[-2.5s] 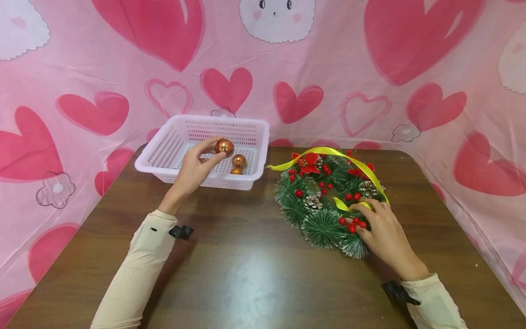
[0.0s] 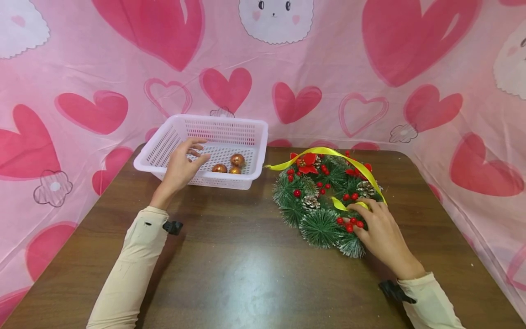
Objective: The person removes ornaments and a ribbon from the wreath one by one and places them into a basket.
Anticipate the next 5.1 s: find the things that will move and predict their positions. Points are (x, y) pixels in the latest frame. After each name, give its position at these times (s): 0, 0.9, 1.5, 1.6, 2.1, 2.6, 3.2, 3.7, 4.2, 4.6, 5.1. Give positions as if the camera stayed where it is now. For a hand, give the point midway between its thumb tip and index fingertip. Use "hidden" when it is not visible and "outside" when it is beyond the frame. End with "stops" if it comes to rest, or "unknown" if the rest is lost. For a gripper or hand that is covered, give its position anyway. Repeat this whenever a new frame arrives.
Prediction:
yellow satin ribbon: (355, 163) (355, 163) (356, 163) (356, 163) (356, 163) (356, 167) (363, 172) (368, 175) (365, 175) (351, 163) (324, 147)
left hand: (205, 147) (228, 154) (275, 165) (281, 165) (298, 168) (292, 174) (291, 158) (287, 146) (278, 141) (254, 141) (224, 137)
right hand: (353, 219) (355, 217) (372, 206) (377, 204) (375, 211) (392, 202) (407, 195) (422, 192) (425, 190) (412, 177) (385, 151)

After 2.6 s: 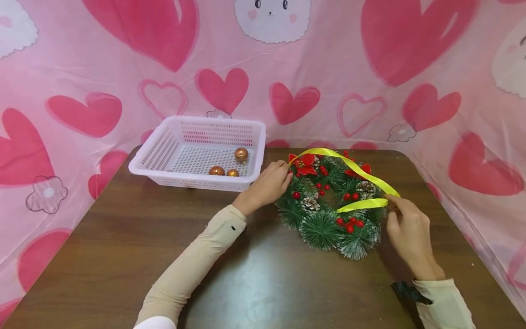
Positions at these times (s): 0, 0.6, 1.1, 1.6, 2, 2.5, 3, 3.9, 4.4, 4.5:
yellow satin ribbon: (356, 168) (363, 172) (369, 176) (366, 176) (351, 164) (324, 148) (297, 140) (261, 125) (246, 121) (244, 122)
left hand: (291, 175) (290, 160) (286, 148) (277, 143) (252, 143) (221, 139) (200, 135) (166, 133) (159, 133) (158, 134)
right hand: (393, 203) (409, 196) (424, 193) (427, 191) (414, 178) (387, 152) (353, 136) (308, 115) (288, 110) (284, 110)

